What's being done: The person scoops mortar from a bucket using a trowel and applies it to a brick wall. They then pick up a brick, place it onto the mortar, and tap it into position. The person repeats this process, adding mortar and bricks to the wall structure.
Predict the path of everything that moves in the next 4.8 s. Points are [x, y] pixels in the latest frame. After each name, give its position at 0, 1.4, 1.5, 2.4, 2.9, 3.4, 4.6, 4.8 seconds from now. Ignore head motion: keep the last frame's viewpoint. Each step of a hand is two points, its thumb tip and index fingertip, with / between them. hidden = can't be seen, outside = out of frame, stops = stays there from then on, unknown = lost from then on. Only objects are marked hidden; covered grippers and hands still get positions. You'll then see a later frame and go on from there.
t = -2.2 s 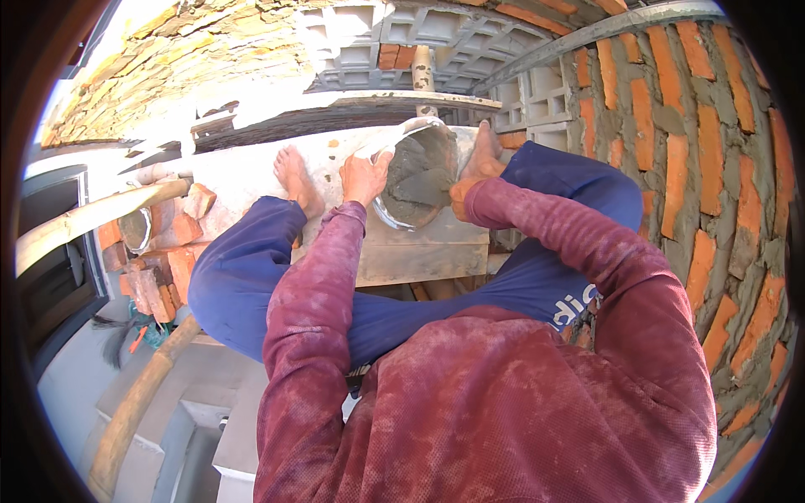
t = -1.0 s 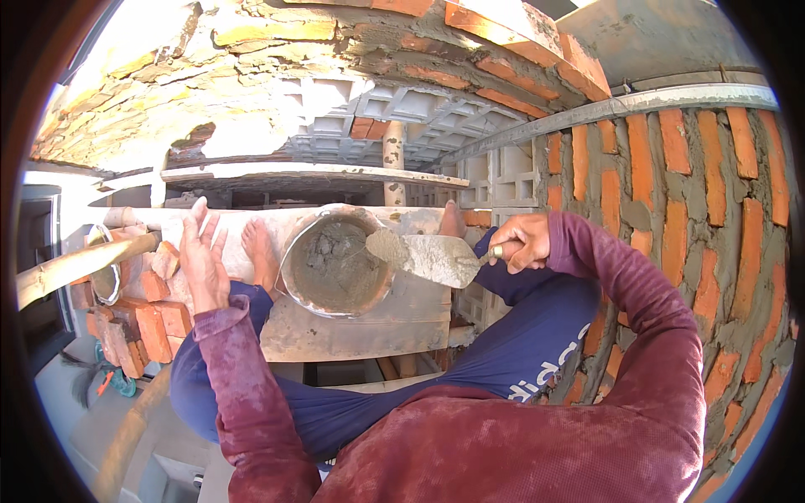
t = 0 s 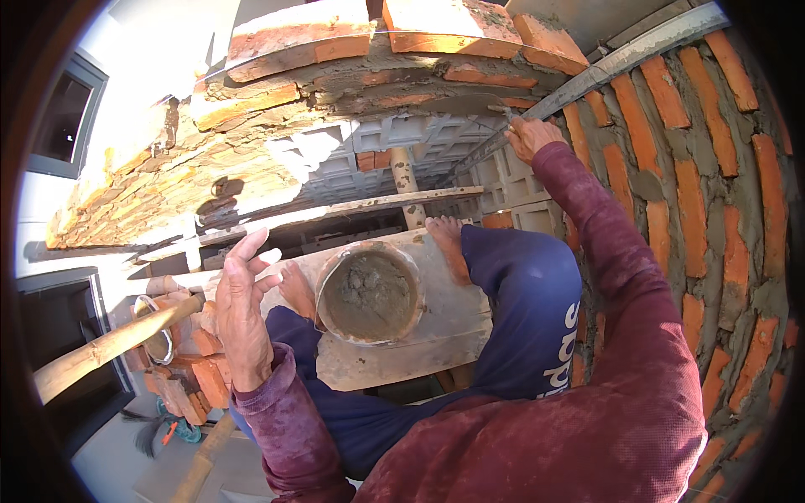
metal trowel with wooden handle: [488, 108] [476, 96] [504, 91] [398, 244] [411, 244] [410, 259] stops
small clear plastic cup: hidden hidden hidden [292, 411] [292, 411] [293, 404] [332, 383] [369, 364]
left hand: [228, 259]/[256, 235] [240, 264]/[238, 224] [238, 252]/[251, 216] [213, 425]/[209, 418] [316, 409]/[318, 408] [314, 400]/[315, 396] [319, 357]/[329, 349] [351, 340]/[358, 338]
right hand: [511, 133]/[517, 128] [516, 116]/[528, 109] [540, 110]/[553, 105] [448, 274]/[458, 256] [456, 281]/[462, 273] [445, 289]/[454, 282] [453, 308]/[459, 292] [457, 306]/[464, 291]

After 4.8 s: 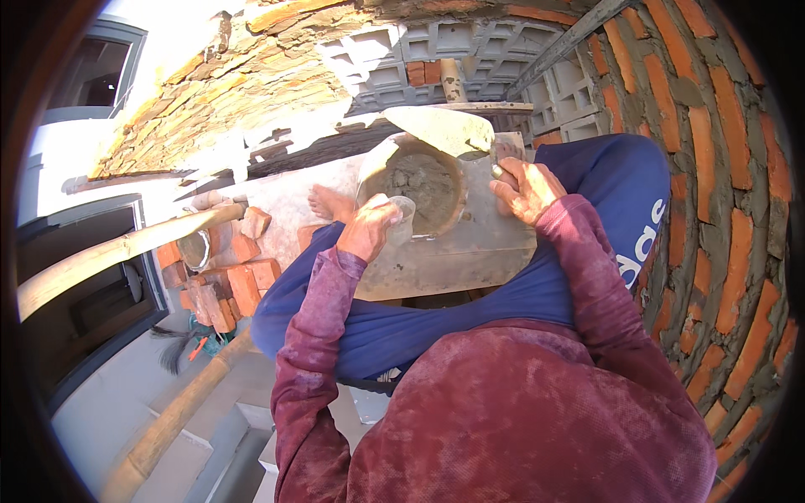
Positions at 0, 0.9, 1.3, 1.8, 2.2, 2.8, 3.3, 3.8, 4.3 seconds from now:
metal trowel with wooden handle: [455, 135] [458, 143] [465, 141] [427, 175] [450, 164] [434, 169] [459, 196] [451, 194] [471, 206]
white mortar bucket: [413, 187] [413, 187] [413, 187] [413, 187] [413, 187] [413, 187] [431, 184] [443, 178] [439, 183]
small clear plastic cup: [398, 218] [417, 241] [409, 225] [207, 359] [301, 343] hidden hidden hidden hidden
left hand: [387, 221]/[394, 219] [401, 232]/[401, 235] [395, 225]/[395, 226] [221, 360]/[220, 355] [304, 344]/[305, 343] [261, 208]/[260, 198] [389, 180]/[385, 184] [401, 171]/[399, 172] [409, 175]/[403, 172]
right hand: [498, 185]/[506, 175] [500, 192]/[508, 184] [500, 197]/[505, 189] [478, 194]/[476, 185] [481, 186]/[489, 181] [468, 191]/[467, 186] [473, 214]/[473, 203] [474, 215]/[471, 210] [486, 177]/[488, 183]

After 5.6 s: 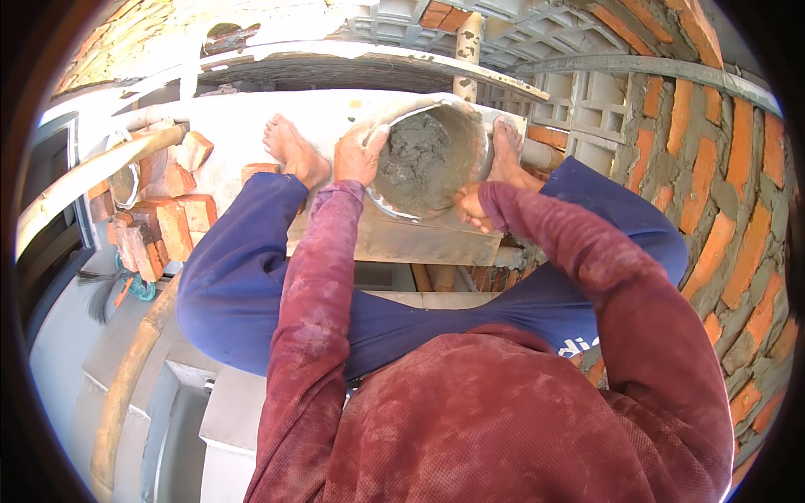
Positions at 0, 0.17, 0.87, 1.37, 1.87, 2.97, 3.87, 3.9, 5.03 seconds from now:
metal trowel with wooden handle: [438, 196] [422, 202] [468, 135] [456, 172] [443, 163] [403, 174] [452, 173] [454, 172] [446, 176]
white mortar bucket: [425, 158] [417, 154] [429, 144] [435, 141] [434, 142] [418, 144] [435, 147] [437, 146] [419, 148]
left hand: [386, 133]/[375, 128] [369, 131]/[362, 130] [390, 110]/[384, 109] [396, 104]/[390, 105] [388, 109]/[381, 109] [371, 113]/[370, 117] [392, 114]/[388, 113] [390, 114]/[387, 113] [378, 114]/[373, 114]
right hand: [454, 210]/[458, 212] [429, 221]/[437, 219] [492, 192]/[494, 172] [478, 196]/[482, 170] [472, 196]/[477, 178] [422, 186]/[418, 190] [463, 165]/[472, 176] [461, 160]/[470, 173] [462, 206]/[458, 201]

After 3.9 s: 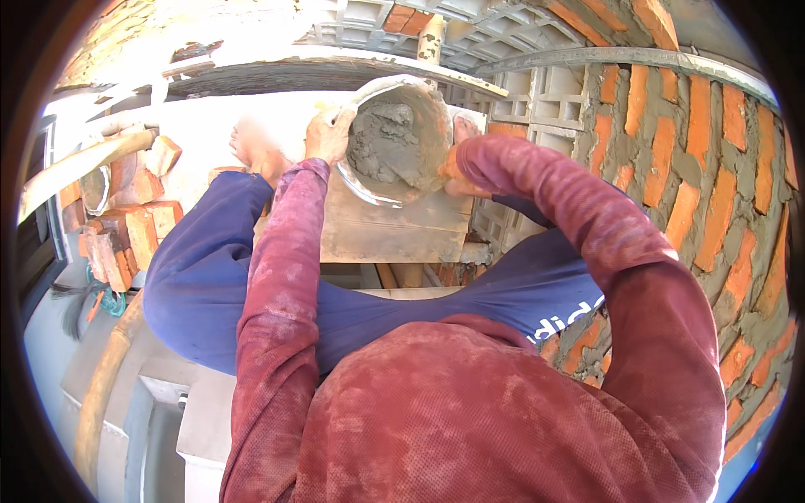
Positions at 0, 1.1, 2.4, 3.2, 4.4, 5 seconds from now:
metal trowel with wooden handle: [413, 167] [405, 173] [430, 134] [423, 128] [438, 132] [410, 120]
white mortar bucket: [395, 141] [378, 145] stops
small clear plastic cup: hidden hidden [231, 275] [214, 289] [374, 186] [114, 305]
left hand: [349, 112]/[346, 113] [337, 112]/[333, 114] [235, 289]/[230, 290] [219, 290]/[220, 289] [358, 166]/[356, 169] [127, 330]/[127, 322]
right hand: [420, 154]/[429, 168] [423, 202]/[418, 197] [467, 163]/[474, 162] [464, 163]/[477, 161] [451, 185]/[463, 175] [416, 163]/[419, 154]

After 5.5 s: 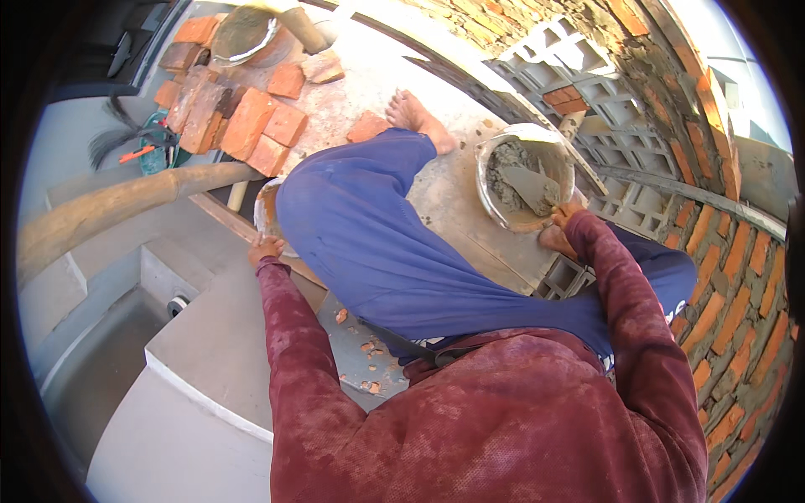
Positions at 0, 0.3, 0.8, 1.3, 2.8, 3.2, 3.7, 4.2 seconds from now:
metal trowel with wooden handle: [536, 191] [557, 165] [531, 190] [487, 187] [483, 172] [514, 174] [507, 194] [533, 146]
white mortar bucket: [526, 177] [526, 177] [519, 180] [491, 154] [507, 154] [503, 157] [509, 161] [517, 164]
left hand: [259, 234]/[253, 230] [298, 69]/[299, 59] [472, 139]/[461, 145] [425, 110]/[406, 96] [452, 112]/[441, 128] [456, 118]/[448, 126] [460, 121]/[454, 125] [483, 122]/[478, 125]
right hand: [551, 216]/[554, 217] [559, 206]/[563, 200] [530, 214]/[535, 212] [511, 189]/[501, 203] [501, 187]/[497, 190] [537, 205]/[532, 213] [531, 208]/[534, 209] [558, 179]/[564, 168]

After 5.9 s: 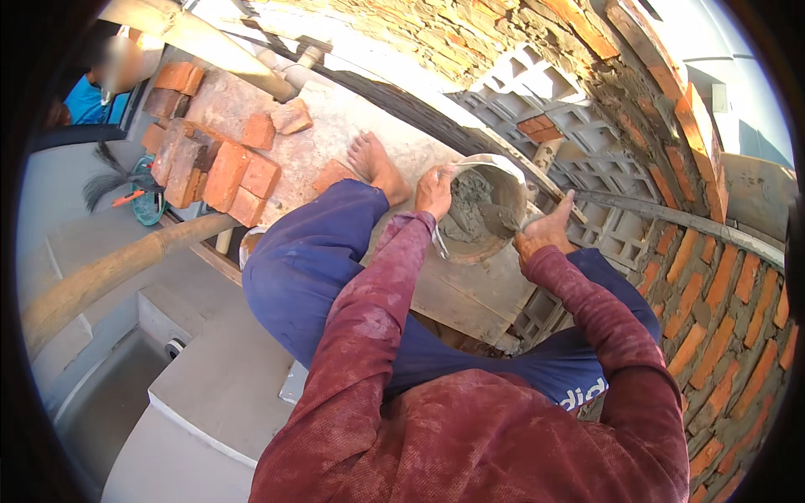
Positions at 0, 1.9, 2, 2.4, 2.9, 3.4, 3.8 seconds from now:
metal trowel with wooden handle: [501, 220] outside outside outside outside [583, 82] [505, 203]
white mortar bucket: [478, 207] [457, 200] [457, 200] [457, 200] [457, 200] [457, 200] [475, 207]
left hand: [452, 164]/[450, 170] [458, 139]/[459, 124] [458, 142]/[461, 127] [457, 157]/[453, 147] [413, 150]/[414, 144] [406, 165]/[391, 164] [429, 171]/[424, 174]
right hand: [532, 241]/[522, 238] [652, 49]/[650, 42] [652, 63]/[649, 57] outside outside [619, 150]/[618, 167] [523, 249]/[524, 236]

